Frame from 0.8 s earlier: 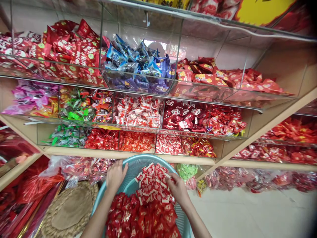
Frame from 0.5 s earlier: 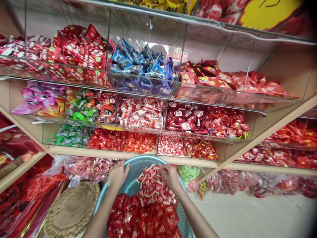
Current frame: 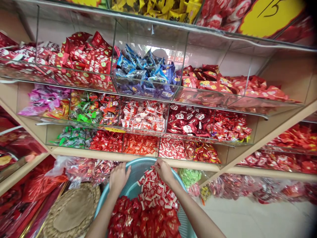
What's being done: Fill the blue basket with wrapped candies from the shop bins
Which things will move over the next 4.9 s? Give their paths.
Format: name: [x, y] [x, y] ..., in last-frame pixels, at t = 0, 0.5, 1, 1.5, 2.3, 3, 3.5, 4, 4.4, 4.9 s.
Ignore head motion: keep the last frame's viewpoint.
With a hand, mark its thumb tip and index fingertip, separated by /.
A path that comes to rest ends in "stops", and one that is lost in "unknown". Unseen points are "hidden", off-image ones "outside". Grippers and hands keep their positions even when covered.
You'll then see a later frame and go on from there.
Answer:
right hand: [158, 167]/[155, 167] [158, 169]/[156, 172] [162, 163]/[159, 166] [164, 170]/[160, 175] [162, 197]/[159, 200] [160, 169]/[159, 169] [157, 169]/[157, 168] unknown

